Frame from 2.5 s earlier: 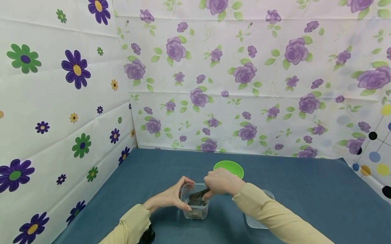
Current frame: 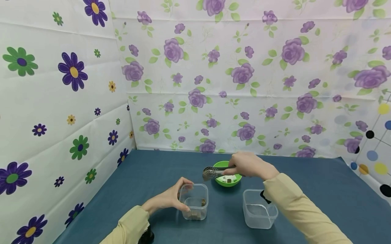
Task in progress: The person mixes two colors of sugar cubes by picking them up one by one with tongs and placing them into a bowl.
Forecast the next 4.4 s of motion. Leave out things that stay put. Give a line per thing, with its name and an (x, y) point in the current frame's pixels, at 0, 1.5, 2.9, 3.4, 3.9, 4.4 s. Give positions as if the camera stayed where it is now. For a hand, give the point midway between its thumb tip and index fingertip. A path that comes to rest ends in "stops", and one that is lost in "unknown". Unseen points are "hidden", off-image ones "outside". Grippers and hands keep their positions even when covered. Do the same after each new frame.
metal tongs: (218, 171) (233, 167) (198, 194) stops
brown sugar cube: (206, 177) (220, 177) stops
right hand: (227, 174) (239, 170) (205, 194) (201, 196) (200, 198) (201, 192)

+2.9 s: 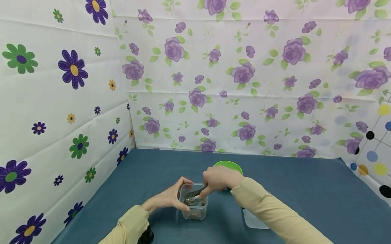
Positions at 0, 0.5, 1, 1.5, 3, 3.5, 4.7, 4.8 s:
metal tongs: (199, 194) (197, 196) (197, 196) (198, 194) (199, 190) (205, 186) (237, 170) (237, 170)
brown sugar cube: hidden hidden hidden hidden (191, 199) (194, 194) (224, 176) (224, 176)
right hand: (205, 194) (202, 196) (200, 197) (201, 192) (205, 189) (214, 186) (244, 171) (244, 171)

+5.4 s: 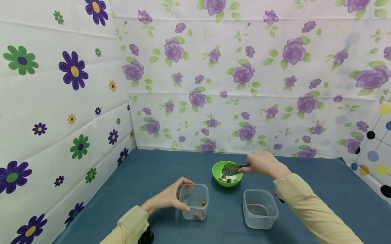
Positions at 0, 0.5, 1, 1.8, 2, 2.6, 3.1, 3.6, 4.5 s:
metal tongs: (237, 168) (220, 175) (202, 191) (198, 198) (197, 198) (199, 195) (204, 191) (213, 178) (240, 169)
brown sugar cube: hidden hidden hidden hidden hidden hidden (192, 197) (201, 183) (225, 180)
right hand: (243, 170) (229, 176) (209, 191) (202, 198) (201, 199) (204, 195) (212, 190) (224, 180) (246, 171)

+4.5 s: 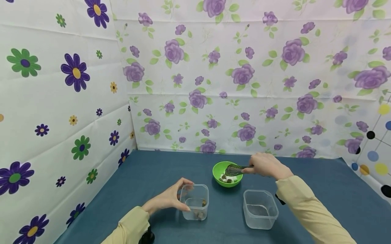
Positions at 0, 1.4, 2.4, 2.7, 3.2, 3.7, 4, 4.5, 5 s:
metal tongs: (240, 169) (211, 182) (203, 194) (203, 195) (203, 195) (206, 189) stops
right hand: (246, 171) (221, 181) (206, 194) (206, 196) (208, 194) (213, 187) (212, 189) (209, 191) (209, 191)

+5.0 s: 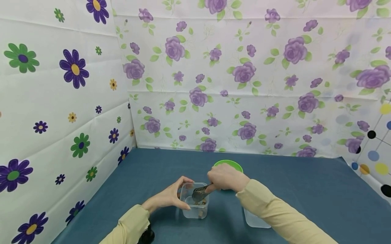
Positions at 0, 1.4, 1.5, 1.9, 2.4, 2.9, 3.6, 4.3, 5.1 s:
metal tongs: (205, 190) (205, 186) (206, 185) (215, 176) (234, 167) (241, 169) (237, 168) (214, 179) (202, 192)
brown sugar cube: (196, 199) (194, 194) (195, 192) (203, 181) (222, 171) (225, 175) hidden hidden hidden
right hand: (209, 190) (212, 187) (214, 186) (224, 177) (240, 171) (246, 170) (243, 171) (221, 180) (205, 185)

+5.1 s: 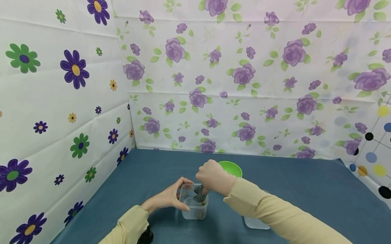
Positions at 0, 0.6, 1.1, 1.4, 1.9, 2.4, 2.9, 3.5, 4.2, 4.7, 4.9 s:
metal tongs: (201, 192) (202, 194) (202, 195) (201, 198) (200, 195) (199, 191) (201, 194) (201, 190) (211, 181) (232, 170) (237, 169)
brown sugar cube: hidden hidden hidden hidden hidden hidden hidden (193, 198) (200, 186) (220, 173) (224, 177)
right hand: (205, 186) (203, 184) (202, 187) (201, 188) (200, 189) (202, 188) (203, 188) (205, 188) (222, 182) (235, 174) (241, 173)

